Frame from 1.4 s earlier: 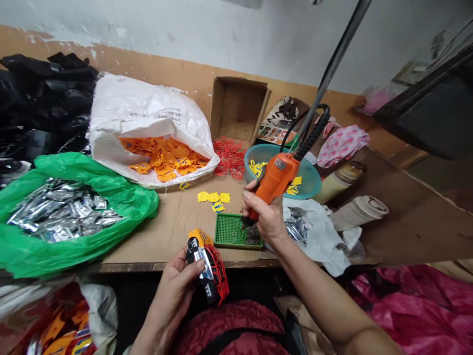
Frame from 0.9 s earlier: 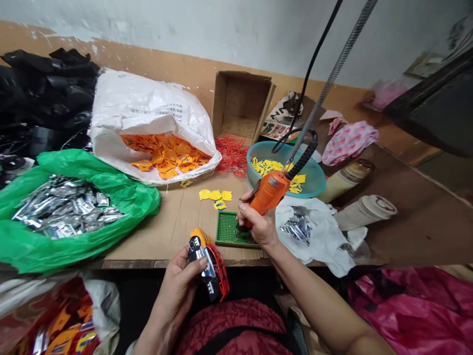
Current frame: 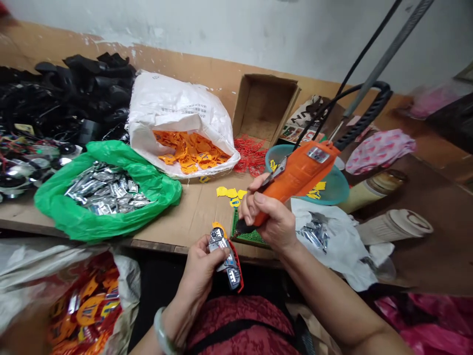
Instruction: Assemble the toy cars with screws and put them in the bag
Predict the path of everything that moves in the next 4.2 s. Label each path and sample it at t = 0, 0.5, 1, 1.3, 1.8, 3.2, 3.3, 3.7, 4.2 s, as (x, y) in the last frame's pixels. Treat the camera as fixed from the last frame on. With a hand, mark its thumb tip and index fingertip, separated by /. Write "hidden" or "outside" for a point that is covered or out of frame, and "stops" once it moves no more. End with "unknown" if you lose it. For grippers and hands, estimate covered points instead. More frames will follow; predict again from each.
orange electric screwdriver: (292, 179) (276, 184) (274, 190) (270, 194) (289, 194) (302, 194) (301, 195) (295, 199) (292, 202)
right hand: (256, 194)/(253, 186) (239, 202)/(238, 194) (235, 209)/(238, 202) (230, 218)/(234, 210) (261, 201)/(265, 196) (262, 214)/(262, 205) (260, 215)/(259, 206) (253, 219)/(252, 209) (248, 225)/(251, 217)

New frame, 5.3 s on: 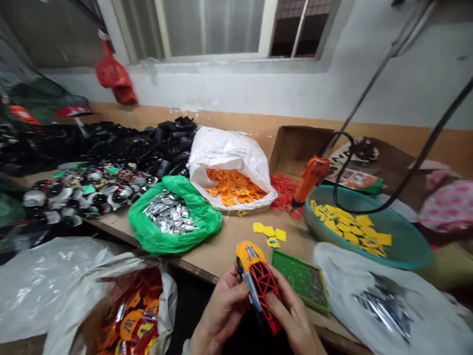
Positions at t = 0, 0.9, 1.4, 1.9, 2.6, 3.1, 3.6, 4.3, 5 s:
orange, red and black toy car body: (259, 286) (229, 275) (222, 269) (215, 263) (239, 272) (241, 276) (244, 279) (242, 277) (242, 273)
chrome side trim piece: hidden hidden hidden (202, 225) (249, 260) (252, 264) (254, 266) (250, 266) (253, 263)
left hand: (250, 278)/(252, 261) (237, 273)/(236, 254) unknown
right hand: (269, 287)/(264, 261) (172, 227)/(174, 219) unknown

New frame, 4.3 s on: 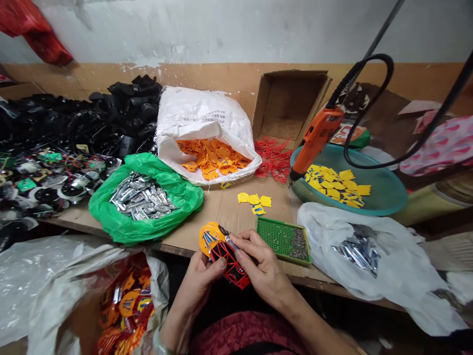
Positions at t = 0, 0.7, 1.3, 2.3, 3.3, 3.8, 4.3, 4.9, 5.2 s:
chrome side trim piece: (232, 244) (234, 240) (234, 241) (234, 242) (235, 243) (236, 246) (237, 247) (230, 248) (230, 254)
left hand: (227, 258)/(229, 244) (224, 253)/(222, 235) (225, 253)/(224, 236) (227, 255)/(225, 236) (226, 253)/(222, 236) (228, 255)/(224, 237) (229, 256)/(226, 239) (229, 248)/(224, 243) (234, 252)/(232, 246)
right hand: (237, 250)/(224, 239) (242, 247)/(229, 233) (241, 247)/(228, 236) (240, 248)/(227, 242) (245, 254)/(244, 259) (244, 256)/(231, 243) (241, 255)/(229, 243) (231, 261)/(226, 243) (237, 253)/(232, 248)

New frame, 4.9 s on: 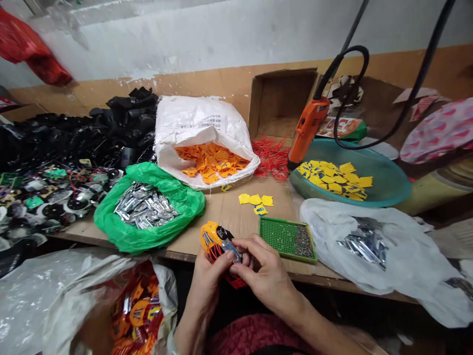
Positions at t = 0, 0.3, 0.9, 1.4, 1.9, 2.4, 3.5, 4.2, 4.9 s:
orange, red and black toy car body: (223, 254) (230, 256) (231, 266) (238, 259) (252, 261) (250, 261) (249, 264) (244, 266) (276, 282)
orange electric screwdriver: (307, 133) (307, 133) (307, 133) (300, 162) (328, 202) (325, 205) (309, 183) (328, 179) (338, 181)
chrome side trim piece: (234, 250) (234, 256) (233, 263) (238, 256) (251, 258) (250, 258) (252, 262) (247, 264) hidden
left hand: (232, 250)/(227, 245) (237, 253)/(236, 248) (242, 258)/(238, 250) (245, 254)/(245, 247) (258, 252)/(256, 247) (257, 254)/(254, 249) (258, 257)/(255, 252) (252, 260)/(248, 254) (261, 300)/(271, 250)
right hand: (235, 263)/(229, 245) (240, 254)/(236, 250) (274, 174)/(299, 146) (281, 173)/(283, 165) (294, 210)/(296, 204) (291, 212)/(293, 207) (266, 205)/(267, 198) (282, 199)/(281, 190) (294, 199)/(290, 191)

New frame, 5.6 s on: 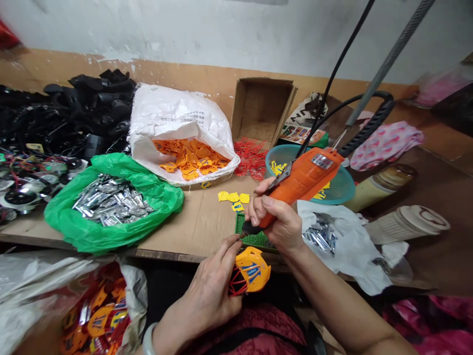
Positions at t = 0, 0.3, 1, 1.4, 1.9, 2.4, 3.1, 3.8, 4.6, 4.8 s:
orange, red and black toy car body: (247, 272) (247, 273) (242, 268) (221, 263) (221, 262) (221, 261) (220, 261) (219, 250) stops
orange electric screwdriver: (299, 183) (303, 183) (309, 182) (310, 185) (282, 187) (280, 187) (276, 191) (296, 195) (292, 203) (294, 203)
chrome side trim piece: hidden hidden hidden (223, 261) (223, 260) (222, 259) (222, 258) (221, 247) stops
left hand: (231, 291)/(247, 243) (232, 291)/(247, 244) (237, 291)/(240, 244) (228, 255)/(227, 251) (229, 254)/(227, 248) (229, 253)/(227, 247) (229, 251)/(227, 248) (225, 242)/(225, 239) stops
right hand: (262, 197)/(261, 191) (264, 197)/(262, 191) (271, 192)/(269, 186) (267, 202)/(267, 193) (243, 205)/(241, 196) (242, 207)/(241, 203) (236, 212)/(239, 204) (267, 203)/(270, 197) (266, 209)/(268, 204) (266, 210)/(268, 205)

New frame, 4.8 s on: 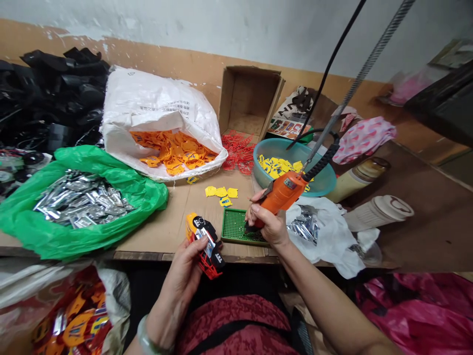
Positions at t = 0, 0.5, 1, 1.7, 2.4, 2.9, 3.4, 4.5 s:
orange, red and black toy car body: (205, 246) (204, 245) (203, 245) (204, 244) (193, 243) (184, 252) (182, 255) (182, 243)
orange electric screwdriver: (279, 196) (290, 177) (271, 180) (267, 187) (266, 132) stops
chrome side trim piece: (207, 243) (207, 241) (206, 241) (208, 241) (196, 239) (196, 242) hidden hidden
yellow plastic roof panel: (221, 191) (221, 191) (221, 191) (221, 191) (221, 191) (220, 190) (193, 250) (201, 233)
left hand: (209, 236)/(210, 233) (211, 234)/(212, 233) (210, 234)/(212, 231) (213, 235)/(212, 232) (184, 235)/(191, 229) (179, 243)/(189, 237) (185, 244)/(182, 235) (186, 245)/(179, 231)
right hand: (252, 204)/(254, 199) (254, 192)/(253, 184) (234, 199)/(235, 189) (226, 213)/(228, 206) (242, 180)/(243, 170) (216, 190)/(217, 192) (196, 250)/(187, 248) (200, 242)/(198, 229)

